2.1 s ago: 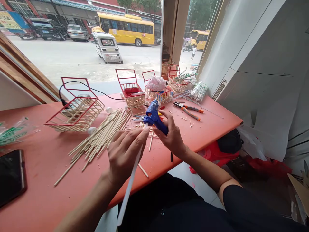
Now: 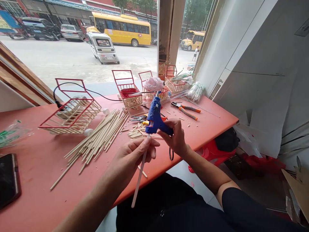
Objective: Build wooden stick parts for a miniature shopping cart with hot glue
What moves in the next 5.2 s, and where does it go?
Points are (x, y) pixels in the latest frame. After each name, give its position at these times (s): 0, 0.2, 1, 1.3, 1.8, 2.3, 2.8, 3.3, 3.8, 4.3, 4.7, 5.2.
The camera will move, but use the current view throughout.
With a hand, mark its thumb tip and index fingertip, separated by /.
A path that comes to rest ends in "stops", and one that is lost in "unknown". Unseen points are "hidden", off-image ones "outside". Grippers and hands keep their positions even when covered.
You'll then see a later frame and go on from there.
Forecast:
blue hot glue gun: (155, 117) (155, 118) (159, 121) (158, 123) (159, 122) (157, 122) (158, 120) (169, 109) (168, 111) (177, 106) (186, 99) (170, 111)
long white glue stick: (141, 172) (142, 172) (147, 177) (145, 186) (142, 186) (148, 181) (152, 180) (218, 112) (212, 111) (218, 108) (232, 108) (211, 108)
left hand: (155, 137)/(159, 146) (154, 139)/(157, 150) (157, 148)/(157, 156) (157, 152)/(158, 161) (158, 153)/(158, 164) (157, 152)/(158, 160) (161, 148)/(160, 154) (146, 133)/(144, 132) (156, 137)/(155, 135) (139, 134)/(139, 132) (122, 140)/(124, 140) (132, 142)/(130, 145)
right hand: (156, 131)/(164, 124) (155, 134)/(163, 126) (160, 136)/(168, 129) (159, 139)/(168, 131) (162, 138)/(167, 130) (161, 139)/(166, 129) (160, 135)/(167, 126) (176, 114)/(174, 120) (178, 117)/(173, 124) (174, 114)/(172, 117) (179, 107)/(180, 108) (168, 117)/(167, 124)

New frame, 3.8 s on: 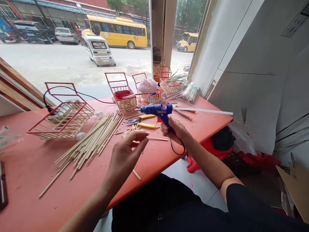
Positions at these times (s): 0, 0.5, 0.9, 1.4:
blue hot glue gun: (160, 112) (169, 107) (179, 100) (162, 112)
long white glue stick: (203, 111) (209, 107) (223, 107) (201, 108)
left hand: (149, 138)/(148, 136) (131, 136)/(132, 134) (114, 143)/(118, 143) (126, 144)/(124, 147)
right hand: (169, 117)/(166, 124) (166, 114)/(165, 118) (172, 107)/(173, 108) (160, 118)/(160, 125)

